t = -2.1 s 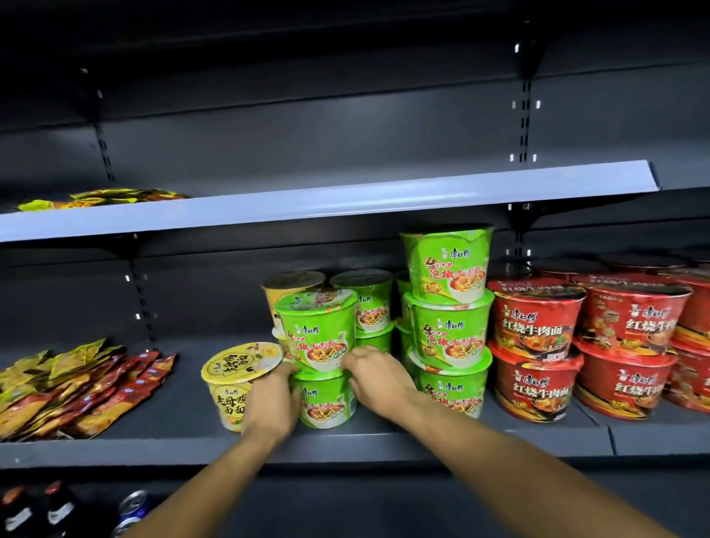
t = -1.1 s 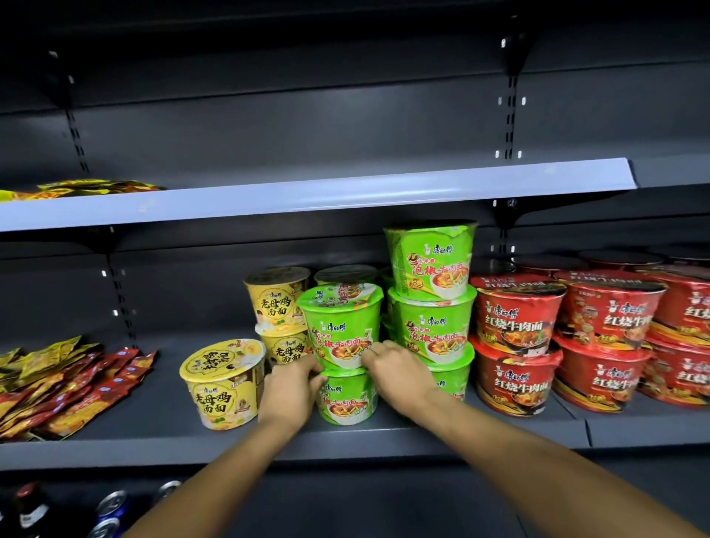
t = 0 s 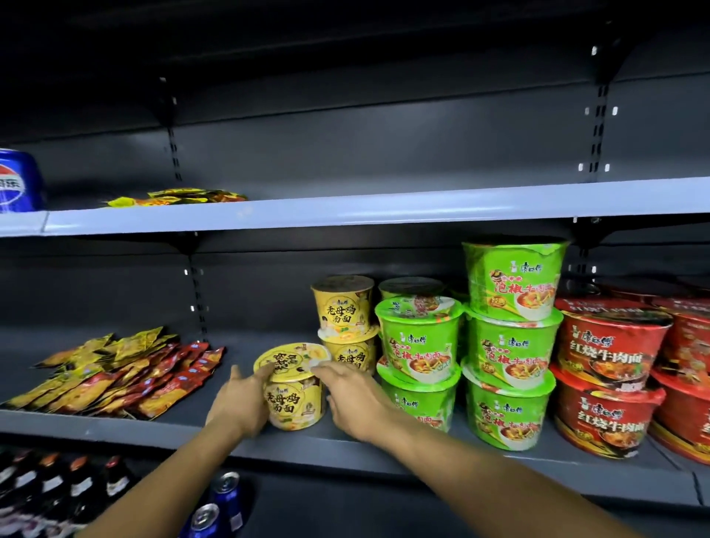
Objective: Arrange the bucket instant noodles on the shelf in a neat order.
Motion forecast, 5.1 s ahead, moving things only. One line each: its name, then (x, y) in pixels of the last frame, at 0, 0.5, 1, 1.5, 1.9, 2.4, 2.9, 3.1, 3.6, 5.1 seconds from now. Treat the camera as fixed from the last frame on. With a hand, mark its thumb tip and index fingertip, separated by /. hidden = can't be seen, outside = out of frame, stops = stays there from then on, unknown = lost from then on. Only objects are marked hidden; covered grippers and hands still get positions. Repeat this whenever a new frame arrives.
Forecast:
yellow noodle bucket: (292, 385) (296, 387) (324, 389) (336, 388) (339, 386) (347, 389) (327, 385) stops
red noodle bucket: (609, 343) (609, 343) (609, 343) (609, 343) (609, 343) (609, 343) (609, 343) (609, 343) (609, 343) (624, 349)
left hand: (258, 395)/(268, 358) (288, 384)/(281, 365) (313, 381)/(309, 363) (330, 382)/(322, 361) (305, 374)/(305, 359) (343, 380)/(352, 356) (496, 285)/(458, 249) (500, 301)/(458, 279) (499, 314)/(472, 293) (631, 332)/(616, 319)
right hand: (337, 391)/(312, 357) (326, 380)/(301, 366) (352, 375)/(333, 364) (363, 384)/(348, 369) (414, 346)/(391, 334) (504, 353)/(483, 345) (569, 297)/(589, 260) (553, 303)/(569, 268) (548, 310)/(541, 275) (646, 338)/(624, 309)

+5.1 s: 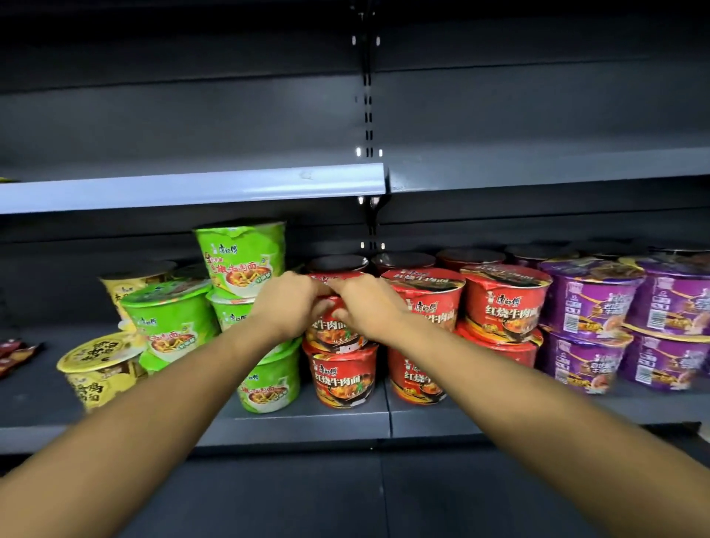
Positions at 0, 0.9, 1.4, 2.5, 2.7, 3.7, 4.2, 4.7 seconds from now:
left hand: (331, 301)/(334, 291) (310, 373)/(308, 365) (316, 384)/(315, 373) (338, 352)/(340, 344) (337, 353)/(341, 345) (414, 367)/(419, 358) (413, 373)/(417, 362) (415, 373)/(419, 365)
right hand: (335, 307)/(331, 282) (360, 348)/(354, 342) (375, 353)/(363, 346) (329, 304)/(334, 279) (335, 298)/(336, 272) (450, 294)/(433, 276) (445, 294)/(430, 279) (435, 295)/(424, 279)

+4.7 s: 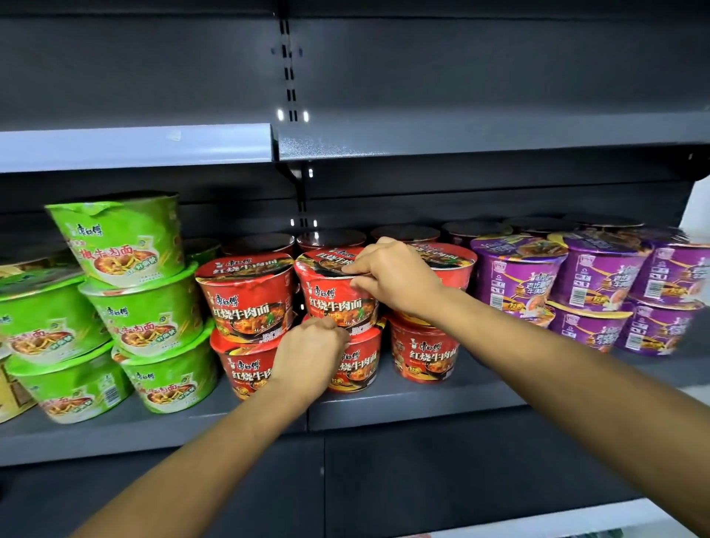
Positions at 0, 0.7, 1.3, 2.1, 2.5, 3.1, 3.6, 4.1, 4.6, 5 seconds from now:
red noodle bucket: (354, 361) (354, 360) (329, 357) stops
red noodle bucket: (448, 268) (448, 268) (423, 283) (422, 282) (429, 281) stops
red noodle bucket: (425, 351) (425, 351) (434, 351) (431, 351) (407, 346) stops
purple noodle bucket: (517, 273) (517, 273) (517, 273) (517, 273) (494, 280) (502, 278) (505, 280) (505, 277) (517, 274) (517, 274)
purple noodle bucket: (532, 322) (532, 322) (532, 322) (532, 322) (539, 339) (533, 342) (529, 343) (523, 341) (495, 331) (495, 331)
purple noodle bucket: (597, 268) (597, 268) (597, 268) (597, 268) (597, 268) (597, 268) (597, 268) (597, 268) (583, 272) (583, 270)
purple noodle bucket: (588, 327) (588, 327) (588, 327) (588, 327) (588, 327) (588, 327) (588, 327) (588, 327) (588, 327) (605, 334)
left hand: (334, 361)/(337, 353) (335, 359)/(338, 348) (418, 350)/(420, 341) (428, 349)/(432, 335) (506, 347)/(500, 335) (510, 332)/(507, 325) (503, 332)/(501, 327) (499, 336)/(499, 330) (584, 335)/(583, 325) (604, 322)/(603, 316)
right hand: (350, 278)/(340, 260) (364, 277)/(348, 260) (446, 285)/(429, 250) (460, 275)/(445, 246) (518, 264)/(501, 230) (551, 263)/(530, 247) (539, 263)/(523, 247) (536, 262)/(520, 245) (654, 234)/(606, 220) (645, 258)/(620, 238)

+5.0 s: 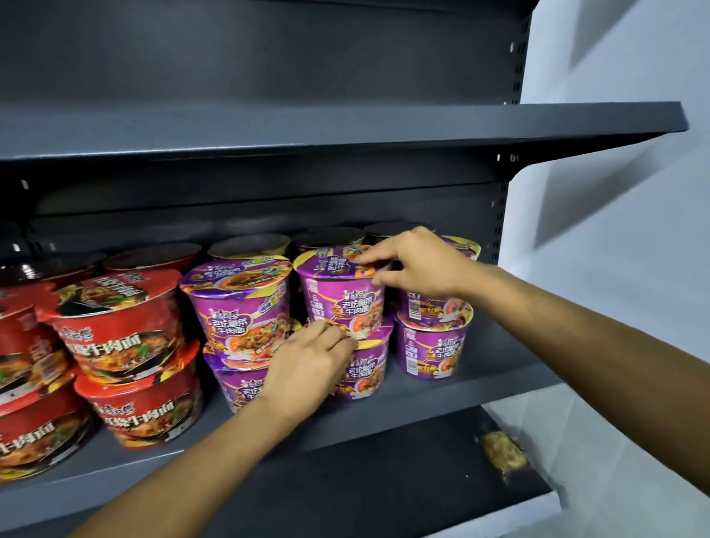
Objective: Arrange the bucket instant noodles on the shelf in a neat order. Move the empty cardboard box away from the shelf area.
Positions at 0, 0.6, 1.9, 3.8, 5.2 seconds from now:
purple noodle bucket: (343, 291) (346, 292) (337, 305) hidden hidden
left hand: (346, 355)/(349, 346) (360, 350)/(356, 345) (230, 445)/(237, 438) outside outside
right hand: (372, 279)/(354, 256) (383, 259)/(364, 247) (200, 415)/(188, 422) outside outside

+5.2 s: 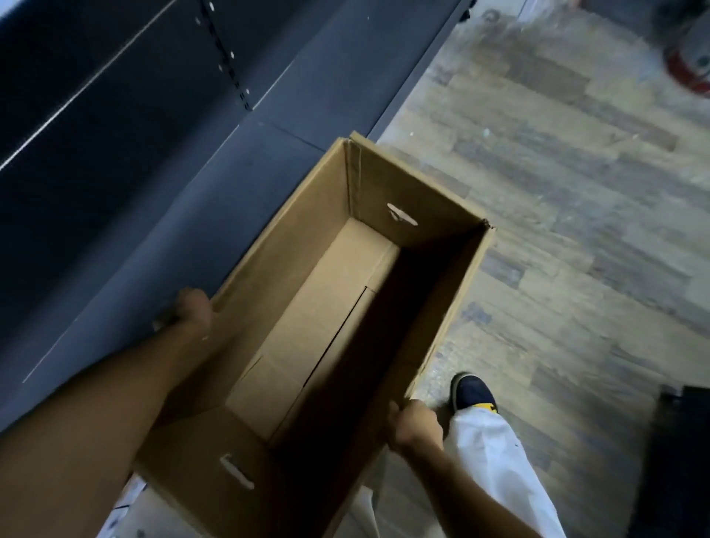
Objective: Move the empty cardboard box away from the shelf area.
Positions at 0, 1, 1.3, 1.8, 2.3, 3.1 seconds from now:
left hand: (205, 301)/(198, 304) outside outside outside unknown
right hand: (394, 399)/(403, 414) outside unknown

